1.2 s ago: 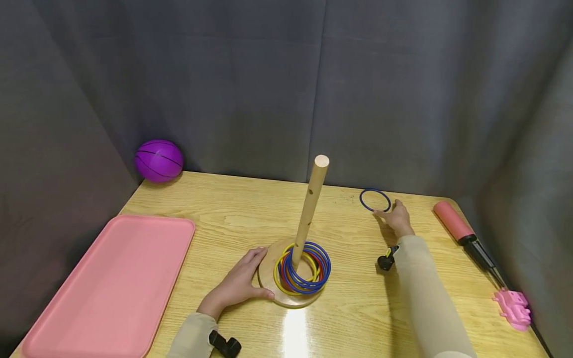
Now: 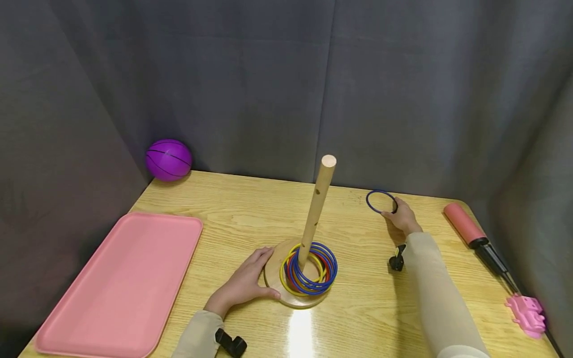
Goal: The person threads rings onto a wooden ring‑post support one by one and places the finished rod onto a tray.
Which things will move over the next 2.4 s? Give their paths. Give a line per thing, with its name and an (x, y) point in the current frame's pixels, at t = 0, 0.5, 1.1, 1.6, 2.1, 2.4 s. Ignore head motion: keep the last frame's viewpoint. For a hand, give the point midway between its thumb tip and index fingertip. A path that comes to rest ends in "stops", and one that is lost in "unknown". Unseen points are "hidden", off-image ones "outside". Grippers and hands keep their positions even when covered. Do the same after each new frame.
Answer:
blue plastic ring: (381, 202) (371, 213) (369, 229) (369, 234) (365, 217) (361, 186)
right hand: (384, 203) (375, 213) (375, 220) (378, 225) (376, 207) (373, 180)

